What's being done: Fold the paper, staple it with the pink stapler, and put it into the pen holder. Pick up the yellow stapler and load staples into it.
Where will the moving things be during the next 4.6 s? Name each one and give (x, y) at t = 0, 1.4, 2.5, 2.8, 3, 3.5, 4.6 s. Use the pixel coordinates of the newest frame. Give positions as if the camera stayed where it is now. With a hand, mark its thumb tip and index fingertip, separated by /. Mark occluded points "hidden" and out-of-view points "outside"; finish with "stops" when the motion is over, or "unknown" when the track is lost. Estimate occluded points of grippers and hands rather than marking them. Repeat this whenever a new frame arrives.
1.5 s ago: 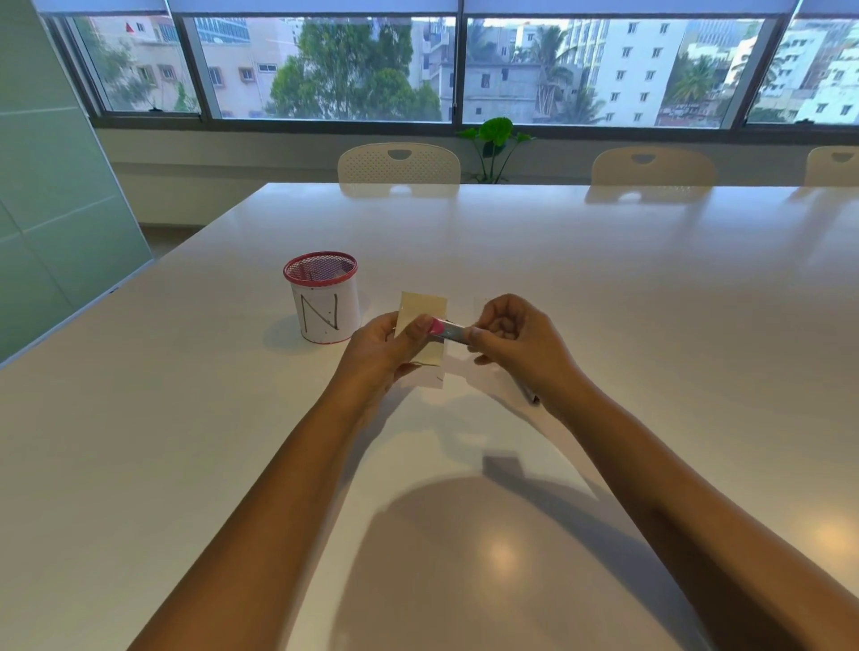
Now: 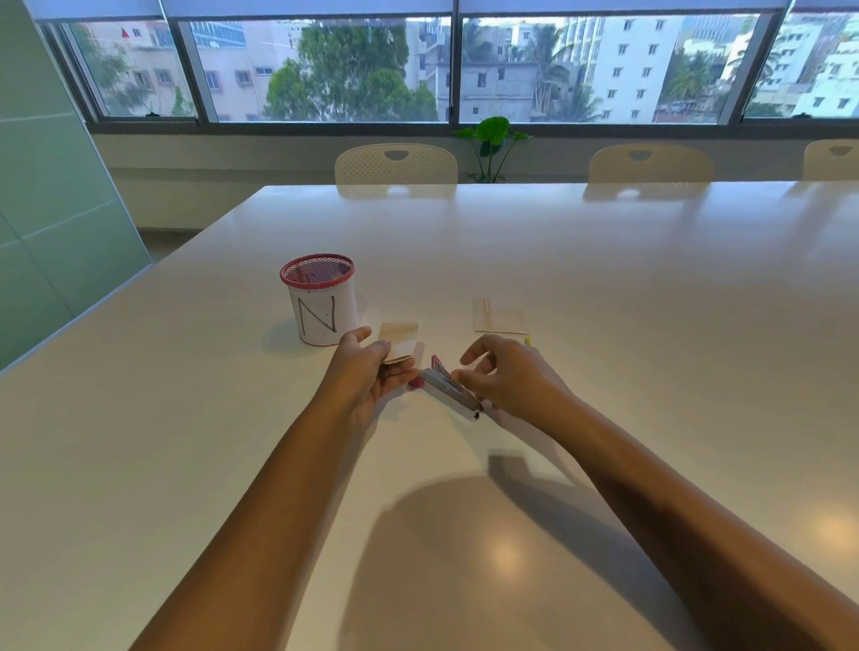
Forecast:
beige paper: (399, 341) (433, 346) (438, 348) (437, 345) (434, 295) (343, 238) hidden
left hand: (389, 343)/(376, 327) (428, 330)/(422, 334) (409, 328)/(407, 337) (393, 323)/(400, 345) (360, 313)/(361, 321) (353, 327)/(345, 328) (421, 323)/(418, 329)
right hand: (450, 366)/(460, 356) (444, 345)/(448, 360) (458, 327)/(456, 345) (461, 323)/(451, 333) (465, 293)/(454, 285) (364, 219)/(370, 205) (542, 325)/(531, 320)

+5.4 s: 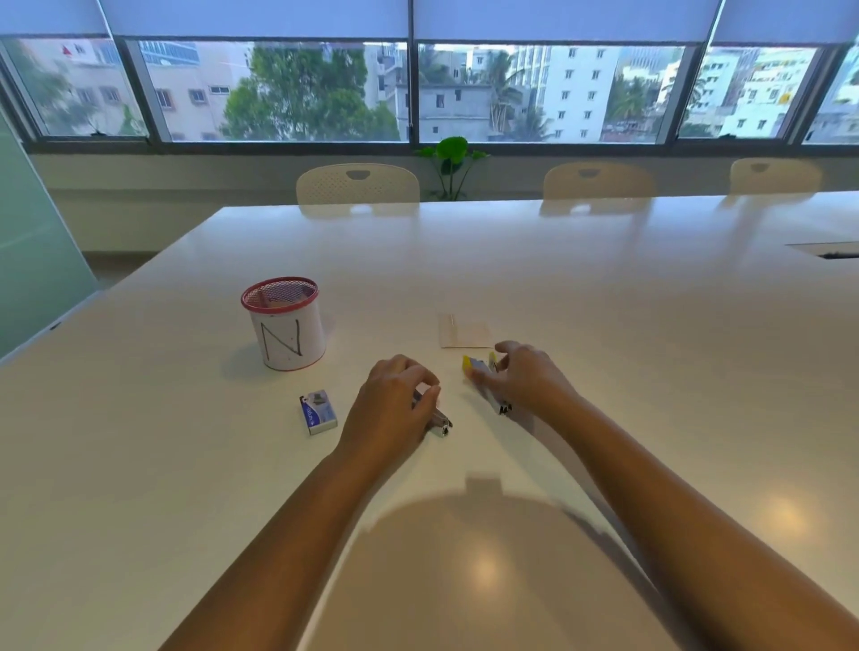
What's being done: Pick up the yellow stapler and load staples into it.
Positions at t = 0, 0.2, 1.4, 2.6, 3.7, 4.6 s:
yellow stapler: (485, 378) (475, 375) (495, 358) (453, 373) (439, 401) (439, 401)
left hand: (434, 379)/(435, 373) (427, 360)/(414, 337) (452, 367)/(456, 377) (447, 378)/(454, 379) (449, 374)/(443, 407) (450, 373)/(446, 405)
right hand: (465, 364)/(495, 343) (466, 382)/(488, 333) (538, 314)/(525, 312) (457, 343)/(462, 337) (443, 363)/(452, 361) (460, 348)/(457, 343)

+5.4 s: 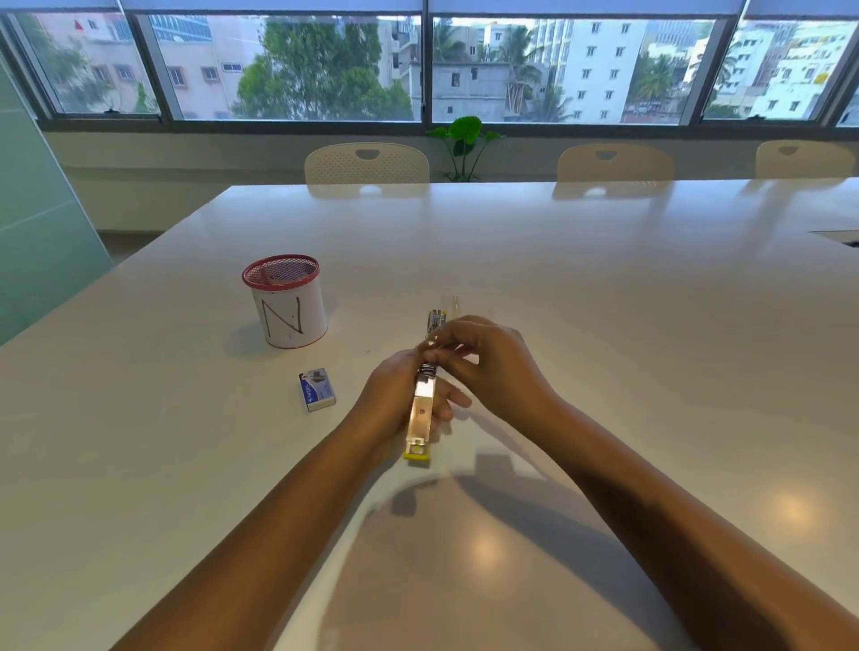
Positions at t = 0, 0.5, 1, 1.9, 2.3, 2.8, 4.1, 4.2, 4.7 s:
yellow stapler: (427, 384) (480, 386) (476, 398) (508, 445) stops
blue and white staple box: (317, 388) (318, 391) (317, 381) (381, 361) (390, 359) (394, 364) (406, 359) (403, 361) (376, 368)
left hand: (427, 345)/(451, 364) (315, 360)/(278, 360) (334, 363)/(301, 358) (385, 328)/(373, 341) (388, 322)/(378, 333) (401, 335)/(390, 348) (410, 324)/(414, 319) (402, 321)/(411, 316) (323, 350)/(328, 366)
right hand: (427, 349)/(420, 341) (468, 348)/(465, 351) (463, 350)/(464, 339) (413, 373)/(395, 357) (414, 378)/(409, 350) (414, 392)/(410, 383) (413, 359)/(414, 367) (412, 358)/(418, 367) (490, 328)/(479, 330)

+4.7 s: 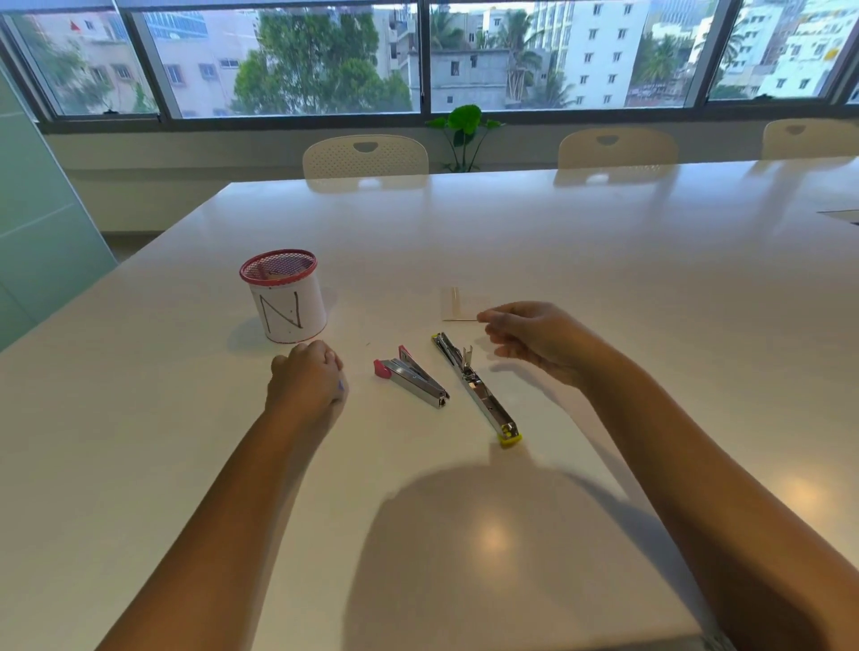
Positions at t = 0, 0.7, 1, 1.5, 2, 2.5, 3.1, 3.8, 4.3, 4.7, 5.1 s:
yellow stapler: (476, 389) (444, 370) (414, 374) (412, 384) (416, 387) (415, 385) (412, 385) (414, 392) (409, 387) (408, 379) (407, 380)
blue and white staple box: (369, 359) (328, 369) stops
left hand: (322, 344)/(328, 360) (426, 333)/(448, 354) (410, 331)/(439, 357) (419, 349)/(452, 369) (428, 351)/(463, 379) (433, 353)/(469, 389) (432, 353)/(466, 390) (435, 361)/(466, 404) (430, 359)/(468, 400) (424, 354)/(462, 390) (421, 353)/(456, 388)
right hand: (488, 318)/(477, 320) (441, 323)/(445, 321) (420, 351)/(415, 334) (476, 335)/(462, 317) (472, 325)/(470, 324) (448, 338)/(437, 313) (447, 329)/(441, 287) (444, 343)/(438, 298) (442, 346)/(437, 299) (458, 314)/(444, 295) (499, 324)/(453, 330)

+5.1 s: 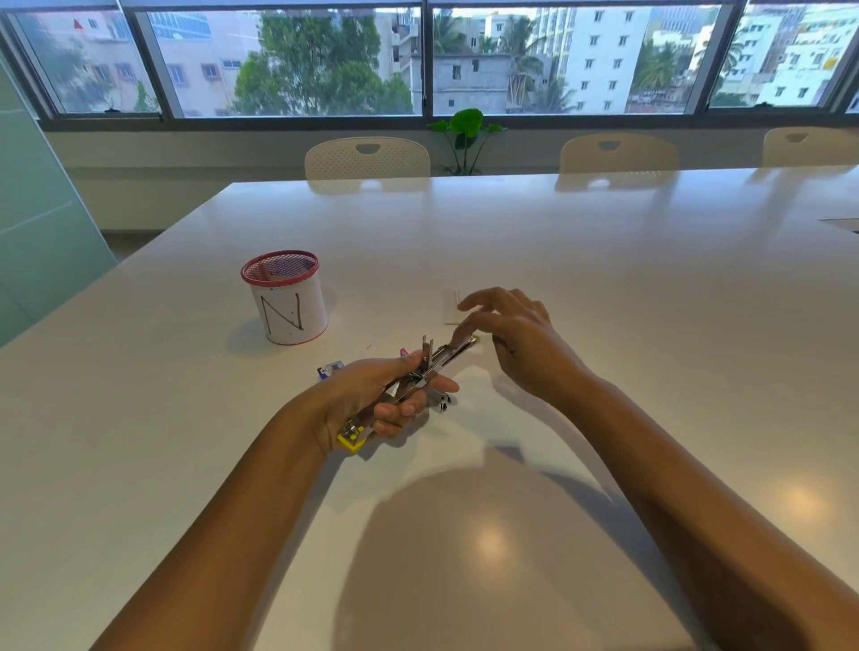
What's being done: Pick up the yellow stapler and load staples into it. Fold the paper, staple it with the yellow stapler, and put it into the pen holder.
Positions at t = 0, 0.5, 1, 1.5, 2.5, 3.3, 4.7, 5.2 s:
pink stapler: (439, 399) (439, 399) (439, 399) (428, 397) (411, 393) (398, 393) stops
yellow stapler: (408, 384) (396, 372) (389, 372) (435, 328) (482, 336) (488, 371) stops
beige paper: (455, 307) (455, 307) (455, 307) (455, 307) (455, 307) (455, 307) (413, 333) (435, 344)
left hand: (423, 356)/(457, 393) (410, 340)/(436, 364) (398, 342)/(420, 349) (431, 335)/(464, 335) (436, 403)/(433, 378) (403, 339)/(390, 312) (376, 318)/(398, 328) (405, 333)/(418, 339)
right hand: (502, 328)/(455, 333) (472, 322)/(456, 312) (413, 409)/(401, 316) (429, 324)/(417, 335) (474, 336)/(504, 354) (501, 322)/(503, 312) (460, 340)/(447, 333) (475, 300)/(479, 292)

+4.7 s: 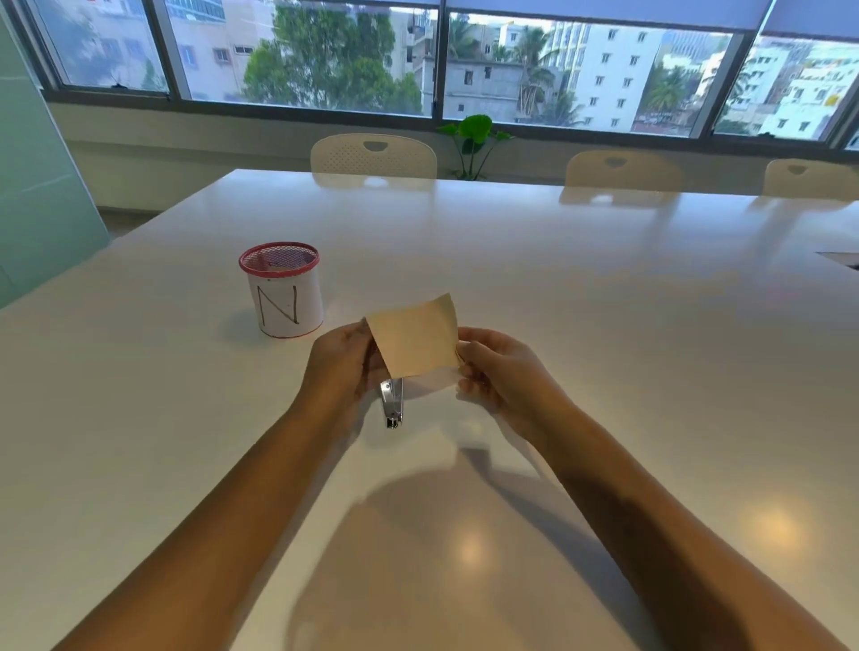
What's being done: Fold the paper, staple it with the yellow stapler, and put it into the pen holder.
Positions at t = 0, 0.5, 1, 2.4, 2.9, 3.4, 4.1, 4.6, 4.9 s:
beige paper: (415, 338) (433, 351) (437, 323) (437, 329) (436, 334) (431, 363) (417, 346) (416, 350) (422, 365)
left hand: (374, 318)/(396, 330) (402, 335)/(415, 343) (398, 316)/(411, 309) (398, 317)/(396, 302) (396, 314)/(397, 317) (414, 310)/(393, 320) (393, 306)/(397, 329) (394, 307)/(393, 333) (409, 316)/(402, 343)
right hand: (457, 346)/(445, 339) (476, 307)/(480, 299) (461, 321)/(455, 307) (473, 321)/(466, 319) (472, 317)/(462, 321) (445, 333)/(437, 340) (381, 363)/(380, 400) (415, 344)/(399, 378) (425, 346)/(411, 378)

